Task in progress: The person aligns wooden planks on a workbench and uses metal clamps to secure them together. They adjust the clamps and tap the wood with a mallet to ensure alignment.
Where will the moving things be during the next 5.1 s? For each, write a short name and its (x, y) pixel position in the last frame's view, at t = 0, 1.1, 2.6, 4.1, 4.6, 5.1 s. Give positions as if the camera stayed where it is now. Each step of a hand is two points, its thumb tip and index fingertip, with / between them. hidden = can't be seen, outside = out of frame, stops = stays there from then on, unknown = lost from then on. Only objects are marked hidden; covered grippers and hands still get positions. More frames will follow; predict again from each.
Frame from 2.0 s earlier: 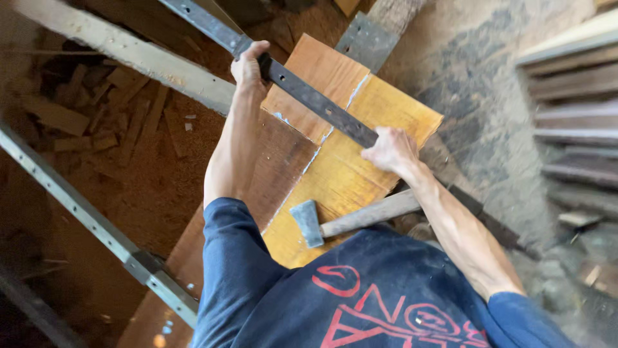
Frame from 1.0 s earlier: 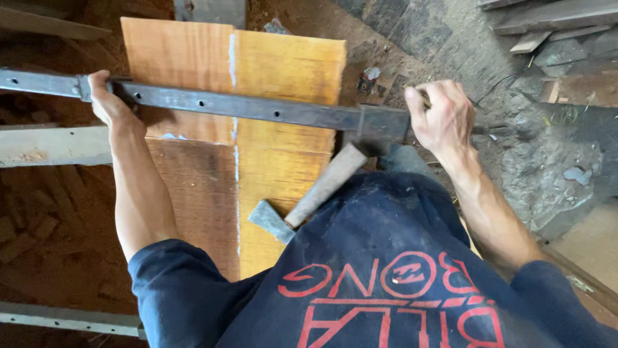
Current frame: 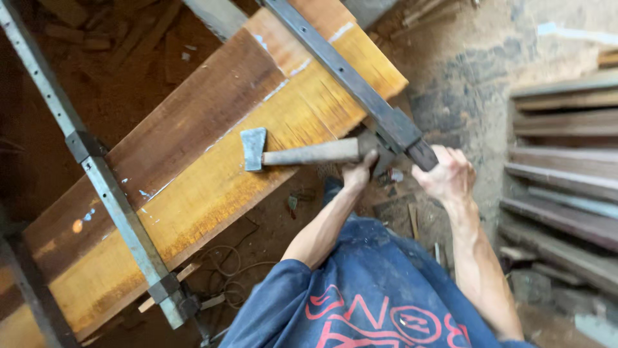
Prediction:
left hand: (375, 151)/(360, 151) (377, 174)/(353, 173) (308, 162)/(306, 144) (310, 164)/(305, 136) (405, 143)/(420, 128) (387, 139)/(402, 129)
right hand: (415, 167)/(429, 150) (420, 157)/(434, 138) (388, 154)/(387, 156) (379, 166)/(388, 164) (423, 174)/(448, 165) (410, 182)/(428, 175)

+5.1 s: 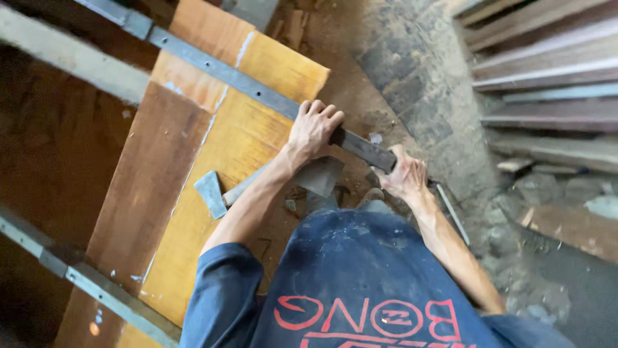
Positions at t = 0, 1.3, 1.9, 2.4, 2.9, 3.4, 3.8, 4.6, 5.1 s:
dark steel bar clamp: (241, 83) (413, 219) stops
left hand: (334, 133)/(343, 120) (304, 273)/(314, 278) outside/(397, 345) outside outside outside outside outside outside
right hand: (374, 165)/(390, 150) (441, 246)/(454, 248) (378, 258)/(391, 253) (340, 337)/(338, 325) outside outside outside unknown

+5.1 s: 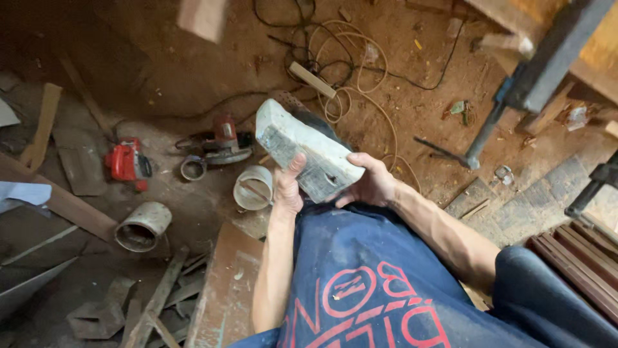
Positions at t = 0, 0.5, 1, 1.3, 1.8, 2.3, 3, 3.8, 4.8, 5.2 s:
weathered gray wood block: (307, 150) (365, 234) (463, 239) (543, 245) outside outside outside outside outside outside
left hand: (303, 158)/(300, 141) (370, 247)/(360, 219) (448, 273)/(441, 240) (511, 259)/(536, 237) outside outside outside outside outside outside
right hand: (351, 157)/(323, 163) (382, 260)/(373, 227) (462, 271)/(471, 225) (556, 249)/(579, 222) outside outside outside outside outside outside

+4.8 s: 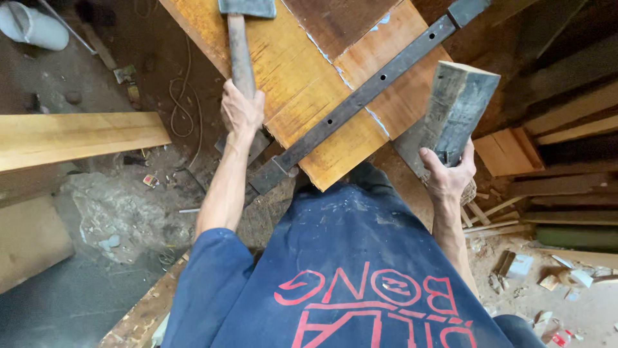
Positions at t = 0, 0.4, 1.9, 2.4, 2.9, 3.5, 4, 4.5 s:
dark steel bar clamp: (348, 108) (348, 108) (385, 76) (387, 74) (358, 99) (356, 99) (334, 114) (339, 114)
hatchet with wooden handle: (240, 53) outside stops
weathered gray wood block: (457, 111) (504, 100) (446, 46) (445, 43) (525, 35) (271, 97) (278, 95) (272, 96)
left hand: (258, 92)/(228, 80) (342, 83)/(313, 51) (385, 89)/(374, 74) (387, 88)/(374, 72) (330, 136)/(318, 138) (247, 197)/(228, 213) (256, 239)/(255, 244) (188, 201)/(198, 190)
right hand: (424, 152)/(456, 128) (462, 132)/(506, 114) (454, 63)/(462, 48) (454, 61)/(465, 52) (490, 82)/(523, 75) (291, 124)/(298, 102) (294, 119)/(304, 96) (289, 121)/(299, 99)

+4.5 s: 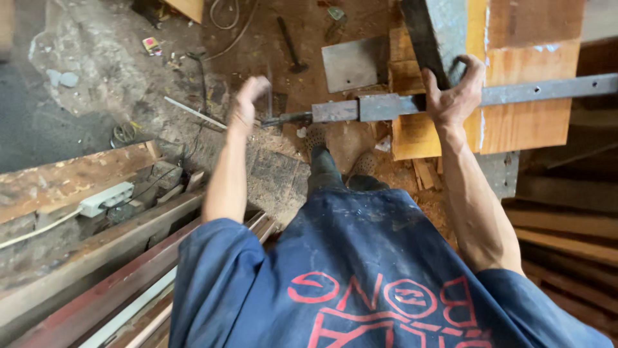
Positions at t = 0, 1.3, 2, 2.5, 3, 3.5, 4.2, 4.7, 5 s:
dark steel bar clamp: (488, 96) (495, 92) (506, 93) (521, 91) (519, 91) (518, 88) (496, 94) (485, 94) (488, 93)
weathered gray wood block: (436, 37) (454, 20) outside (601, 102) (597, 101) (594, 101) (591, 107) (579, 112) (579, 112)
left hand: (251, 82)/(261, 79) (377, 127)/(384, 88) (527, 108)/(537, 74) (531, 106)/(532, 83) (530, 106)/(534, 83) (516, 106)/(528, 83) (482, 107)/(488, 83) (451, 111)/(454, 87) (434, 113)/(438, 89)
right hand: (427, 72)/(461, 57) (435, 66)/(470, 55) (613, 171)/(617, 168) (591, 127)/(583, 116) (584, 130)/(577, 117) (586, 131)/(575, 119) (568, 135)/(561, 132) (496, 188)/(497, 191) (408, 193)/(413, 196)

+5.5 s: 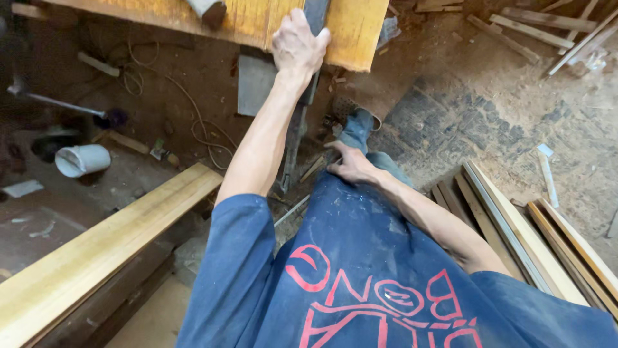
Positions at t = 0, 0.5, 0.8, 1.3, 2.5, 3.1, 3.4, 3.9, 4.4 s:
dark steel bar clamp: (316, 19) outside outside outside outside outside outside outside (295, 98)
left hand: (324, 29)/(301, 19) (324, 30)/(300, 21) (326, 29)/(301, 21) (327, 27)/(302, 20) (326, 27)/(305, 22) (326, 30)/(304, 25) (326, 31)/(303, 26) (311, 53)/(290, 35) (297, 168)/(299, 176)
right hand: (332, 166)/(330, 143) (282, 195)/(294, 170) (246, 192)/(248, 182) (299, 204)/(295, 203) (265, 173)/(257, 176) (256, 213)/(261, 218) (261, 229)/(265, 227) (304, 242)/(297, 213) (338, 250)/(315, 253)

